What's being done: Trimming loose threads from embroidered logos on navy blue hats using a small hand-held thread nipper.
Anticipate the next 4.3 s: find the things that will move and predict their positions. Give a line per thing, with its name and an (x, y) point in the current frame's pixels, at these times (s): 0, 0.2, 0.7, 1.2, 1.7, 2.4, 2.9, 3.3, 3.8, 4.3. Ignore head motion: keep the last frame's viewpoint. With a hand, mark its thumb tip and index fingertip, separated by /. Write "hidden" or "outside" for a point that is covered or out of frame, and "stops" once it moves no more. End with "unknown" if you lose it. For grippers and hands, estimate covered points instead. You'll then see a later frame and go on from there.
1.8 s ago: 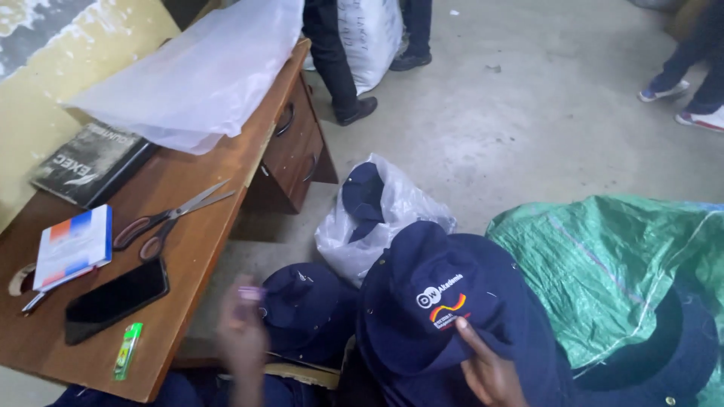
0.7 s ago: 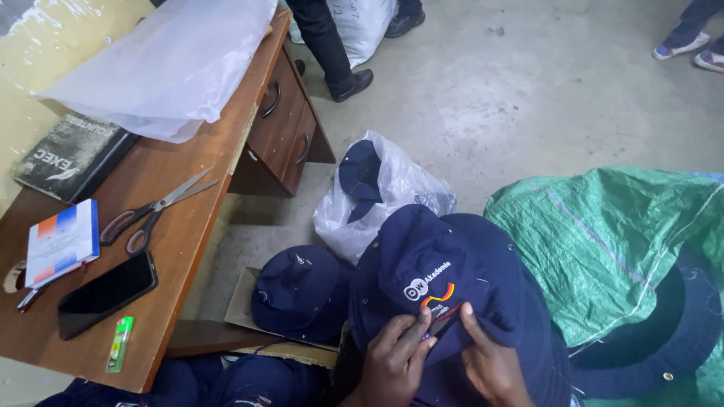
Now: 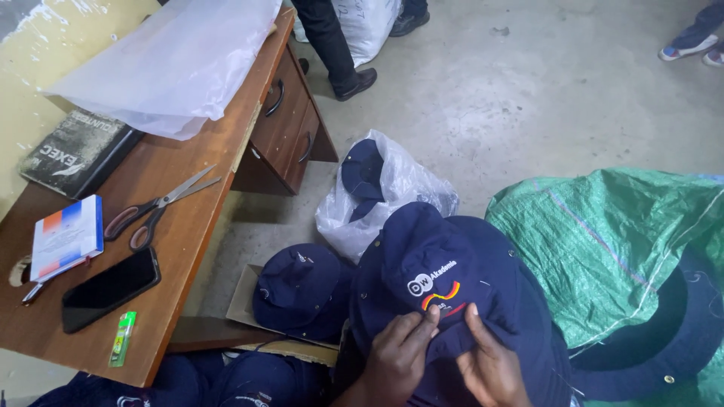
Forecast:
purple thread nipper: (431, 331) (411, 329) (413, 326) (416, 324) (403, 316) (406, 317) hidden hidden hidden (391, 318)
left hand: (432, 327)/(434, 308) (427, 327)/(427, 308) (425, 325)/(429, 307) (421, 323)/(421, 299) (416, 322)/(425, 303) (423, 324)/(430, 303) (412, 325)/(437, 311) (415, 319)/(429, 304) (411, 323)/(439, 306) (419, 323)/(417, 284)
right hand: (471, 310)/(453, 296) (469, 305)/(449, 288) (460, 322)/(457, 295) (451, 350)/(463, 312) (453, 311)/(438, 293) (453, 313)/(438, 294) (457, 314)/(445, 291) (459, 313)/(443, 292) (465, 311)/(451, 287) (463, 317)/(450, 289)

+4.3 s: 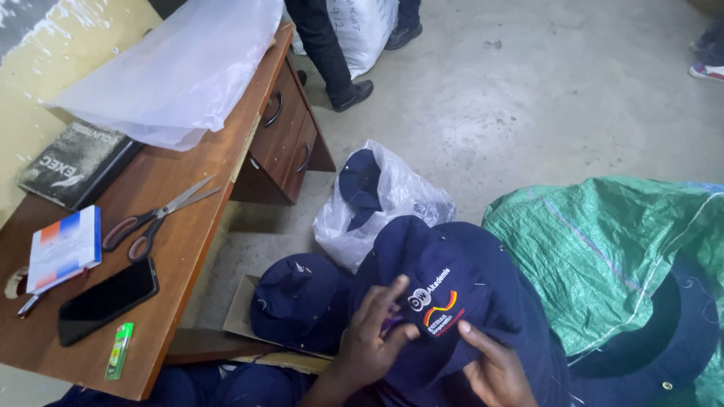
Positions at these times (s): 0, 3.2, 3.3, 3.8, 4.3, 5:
purple thread nipper: (388, 324) (404, 338) (410, 335) (438, 342) (439, 338) (442, 336)
navy embroidered bucket hat: (436, 294) (473, 289) (473, 295) (460, 291) stops
left hand: (416, 329)/(414, 290) (418, 340)/(415, 301) (419, 341)/(417, 297) (443, 342)/(439, 314) stops
right hand: (459, 324)/(447, 297) (471, 383)/(470, 364) (475, 373)/(472, 353) (452, 339)/(444, 316) (471, 332)/(472, 302) (466, 337)/(464, 313)

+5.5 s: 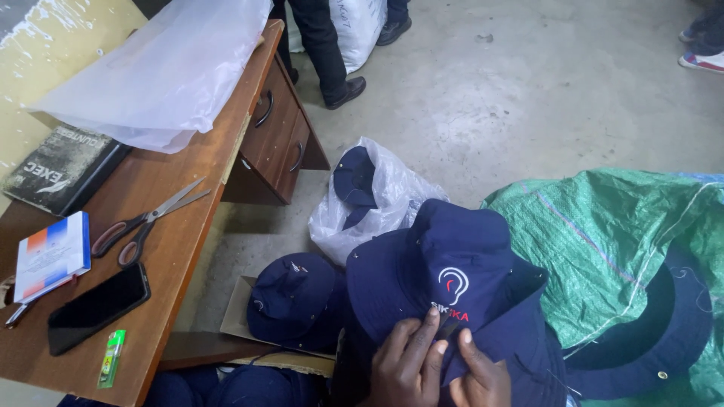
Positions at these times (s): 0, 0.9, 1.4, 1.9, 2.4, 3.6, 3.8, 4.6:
right hand: (455, 339)/(453, 326) (463, 339)/(451, 322) (471, 333)/(455, 316) (470, 332)/(456, 315) (470, 335)/(453, 324) (447, 353)/(448, 341) (449, 346)/(446, 333) (445, 345)/(444, 333)

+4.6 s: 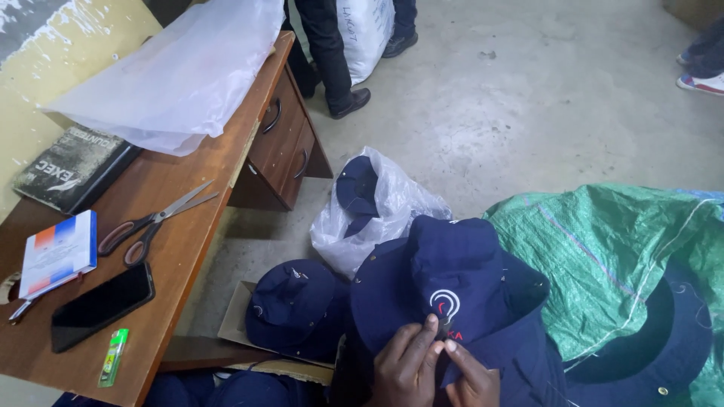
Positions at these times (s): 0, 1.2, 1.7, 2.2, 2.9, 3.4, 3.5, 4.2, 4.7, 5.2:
purple thread nipper: (440, 336) (413, 340) (129, 338) (145, 335) stops
green lighter: (113, 357) (113, 357) (113, 357) (123, 336) (430, 342) (411, 330) (411, 328) (422, 329) (420, 329) (414, 323)
navy embroidered bucket hat: (452, 294) hidden hidden (471, 285) (455, 300) (447, 296) stops
left hand: (438, 342)/(433, 317) (419, 341)/(409, 321) (143, 337)/(134, 331) (126, 342)/(125, 360) (420, 326)/(426, 360) (401, 310)/(413, 341) (401, 309)/(412, 342) (411, 316)/(406, 343) (411, 318)/(406, 338) (404, 311)/(398, 335)

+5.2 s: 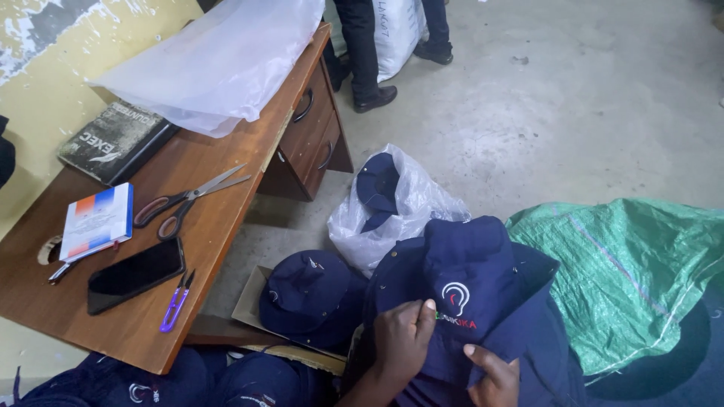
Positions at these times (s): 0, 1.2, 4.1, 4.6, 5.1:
purple thread nipper: (176, 303) (176, 303) (176, 303) (176, 303) (207, 305)
green lighter: (438, 317) (280, 267) (283, 247) (198, 237) (216, 241)
navy embroidered bucket hat: (466, 292) (279, 233) (311, 288) stops
navy embroidered bucket hat: hidden (473, 314) hidden hidden (477, 298)
left hand: (429, 304)/(421, 327) (265, 264)/(271, 261) (294, 251)/(275, 234) (206, 245)/(186, 229) (207, 315)/(204, 303)
right hand: (467, 345)/(489, 312) (453, 337)/(440, 333) unknown

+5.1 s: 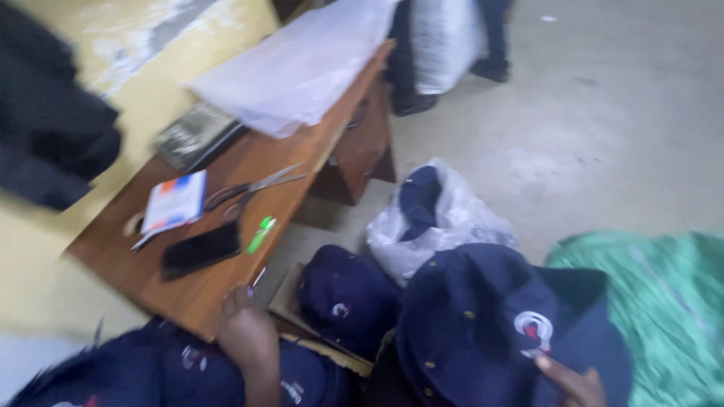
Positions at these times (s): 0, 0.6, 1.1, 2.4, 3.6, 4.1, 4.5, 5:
purple thread nipper: (252, 288) (547, 320) (541, 300) (516, 322) stops
navy embroidered bucket hat: (509, 317) (523, 305) (501, 294) (501, 301) stops
left hand: (250, 299)/(248, 288) (511, 344)/(511, 307) (496, 326)/(497, 293) (499, 339)/(487, 319) stops
right hand: (547, 406)/(538, 363) (538, 359)/(517, 343) (509, 361)/(506, 341) (511, 340)/(498, 327) (517, 347)/(484, 336) (518, 349)/(487, 337) stops

